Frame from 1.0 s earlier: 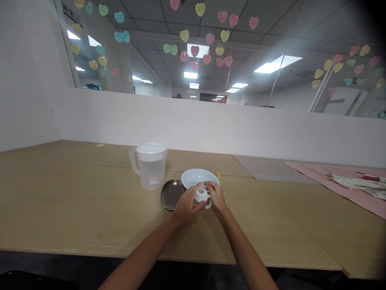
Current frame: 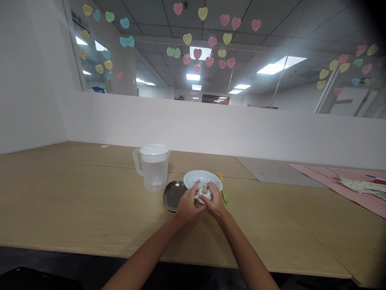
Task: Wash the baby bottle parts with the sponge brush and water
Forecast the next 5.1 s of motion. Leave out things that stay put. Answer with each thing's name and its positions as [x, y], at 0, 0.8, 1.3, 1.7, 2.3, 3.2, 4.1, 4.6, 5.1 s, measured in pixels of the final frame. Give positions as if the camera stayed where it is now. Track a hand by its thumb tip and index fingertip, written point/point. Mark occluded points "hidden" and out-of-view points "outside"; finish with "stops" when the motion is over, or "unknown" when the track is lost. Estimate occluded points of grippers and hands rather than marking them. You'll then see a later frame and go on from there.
white screw collar ring: [204, 193] [204, 193] [204, 193] [205, 194] [204, 193] [221, 180] [216, 179] [212, 180] [217, 182]
clear silicone nipple: [204, 188] [205, 189] [205, 188] [205, 189] [205, 189] [228, 180] [216, 177] [212, 178] [216, 178]
left hand: [205, 204]/[199, 181] [208, 207]/[201, 183] [208, 206]/[202, 184] [208, 206]/[203, 184] [208, 207]/[203, 185] [209, 207]/[202, 185] [208, 207]/[202, 185] [207, 203]/[201, 183] [217, 181]/[220, 177]
right hand: [200, 195]/[203, 192] [209, 190]/[207, 179] [205, 195]/[203, 182] [210, 197]/[205, 180] [211, 195]/[206, 180] [224, 187]/[223, 179] [213, 182]/[216, 174] [210, 184]/[213, 176] [215, 184]/[217, 173]

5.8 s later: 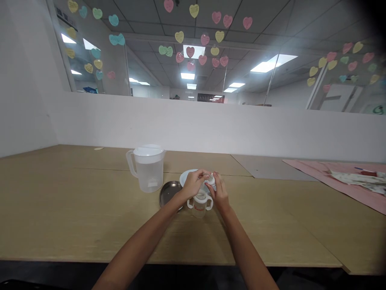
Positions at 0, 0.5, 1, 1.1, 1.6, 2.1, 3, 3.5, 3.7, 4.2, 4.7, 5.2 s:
clear plastic pitcher: [149, 168] [149, 168] [149, 168] [149, 168] [148, 166] [149, 166] [167, 166] [167, 166] [167, 166] [167, 167] [167, 166] [166, 162]
white screw collar ring: [211, 180] [220, 176] [211, 187] [212, 189] [203, 190] stops
clear silicone nipple: [209, 176] [199, 169] [189, 185] [189, 185] hidden hidden hidden hidden hidden hidden hidden hidden
left hand: [208, 175]/[212, 175] [199, 169]/[198, 171] [190, 186]/[190, 184] [190, 185]/[190, 182] [160, 172]/[138, 167] [159, 172]/[136, 167] [171, 180]/[159, 164] [170, 179]/[158, 164] [170, 180]/[159, 164] [171, 180]/[159, 165] [171, 180]/[159, 165] [171, 178]/[151, 164]
right hand: [207, 184]/[211, 173] [215, 180]/[221, 172] [206, 187]/[209, 186] [207, 187]/[209, 188] [217, 181]/[216, 181] [231, 187]/[231, 188] [229, 189]/[228, 189] stops

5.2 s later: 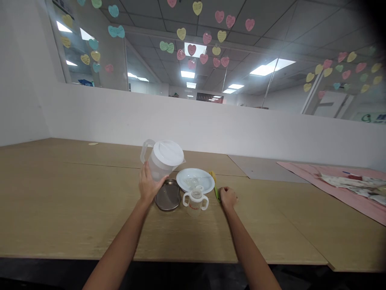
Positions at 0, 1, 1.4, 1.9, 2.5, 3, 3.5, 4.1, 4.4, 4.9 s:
clear plastic pitcher: [163, 160] [175, 173] [175, 173] [176, 174] [166, 162] [148, 162] [146, 165] stops
yellow sponge brush: [215, 185] [215, 185] [215, 185] [215, 185] [215, 185] [215, 185] [215, 185] [215, 185] [215, 185] [215, 165]
left hand: [167, 176]/[147, 161] [170, 186]/[159, 168] [170, 186]/[160, 167] [170, 185]/[160, 168] [167, 178]/[148, 161] [157, 172]/[133, 164] [155, 171]/[131, 167] [188, 179]/[190, 177] [195, 183]/[192, 185] [194, 186]/[193, 188]
right hand: [224, 189]/[222, 190] [223, 189]/[222, 190] [223, 189]/[222, 190] [223, 189]/[222, 190] [223, 189]/[222, 189] [223, 189]/[222, 190] [223, 189]/[222, 190] [220, 187]/[219, 190] [214, 188]/[216, 192] [219, 189]/[219, 191]

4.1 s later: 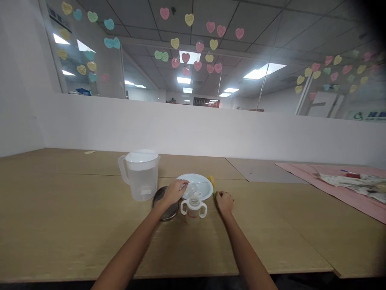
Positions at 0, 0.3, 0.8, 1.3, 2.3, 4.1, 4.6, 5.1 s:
yellow sponge brush: [213, 186] [213, 186] [215, 184] [219, 172] [201, 178] [208, 176] stops
straw with white weighted ball: hidden hidden [194, 190] [190, 179] [188, 169] [191, 168] [164, 193] [163, 198]
left hand: [186, 186]/[189, 184] [193, 189]/[191, 192] [193, 193]/[192, 195] [192, 178]/[192, 176] [193, 163]/[192, 162] [193, 165]/[191, 167] [172, 191]/[169, 188] [174, 190]/[172, 187]
right hand: [219, 193]/[218, 195] [213, 194]/[215, 198] [218, 194]/[218, 197] [225, 188]/[226, 186] [214, 192]/[212, 189] [219, 191]/[217, 188] stops

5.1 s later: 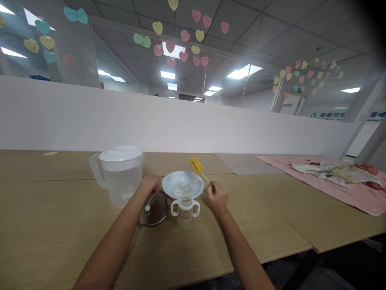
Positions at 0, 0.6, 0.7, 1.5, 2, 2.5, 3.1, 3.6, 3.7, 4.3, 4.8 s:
clear bottle cap: [187, 184] [188, 184] [188, 178] [192, 168] [191, 170] [191, 170] [191, 171] [190, 171] [190, 171] [160, 174] [157, 192]
left hand: [162, 190]/[160, 187] [188, 190]/[189, 182] [187, 182]/[189, 176] [188, 171]/[193, 161] [187, 172]/[193, 161] [187, 173]/[194, 163] [188, 174]/[193, 164] [187, 173]/[193, 162] [187, 174]/[193, 163] [160, 176]/[168, 162] [160, 193]/[165, 182]
right hand: [211, 186]/[209, 184] [212, 186]/[210, 184] [211, 186]/[209, 184] [206, 186]/[207, 189] [205, 187]/[207, 192] [205, 186]/[207, 193] [206, 187]/[206, 192] [205, 187]/[206, 194] [206, 187]/[206, 193] [211, 182]/[213, 188] [211, 182]/[213, 188]

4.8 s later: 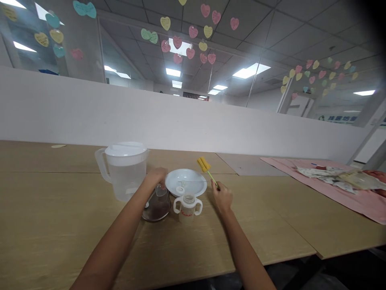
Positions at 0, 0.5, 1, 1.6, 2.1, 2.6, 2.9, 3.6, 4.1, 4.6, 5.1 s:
yellow sponge brush: [207, 171] [207, 170] [206, 171] [199, 175] [197, 176] [201, 173] stops
clear silicone nipple: [180, 184] [180, 184] [184, 182] [183, 163] [183, 160] [170, 171] [161, 186] [161, 194] [161, 199] [160, 204] [160, 204]
left hand: [163, 189]/[167, 179] [168, 181]/[177, 175] [181, 183]/[184, 184] [184, 165]/[183, 166] [182, 159]/[181, 161] [169, 180]/[171, 174] [160, 193]/[161, 189] unknown
right hand: [213, 181]/[215, 188] [213, 181]/[214, 187] [212, 181]/[213, 188] [207, 185]/[208, 190] [205, 186]/[207, 190] [208, 184]/[210, 188] stops

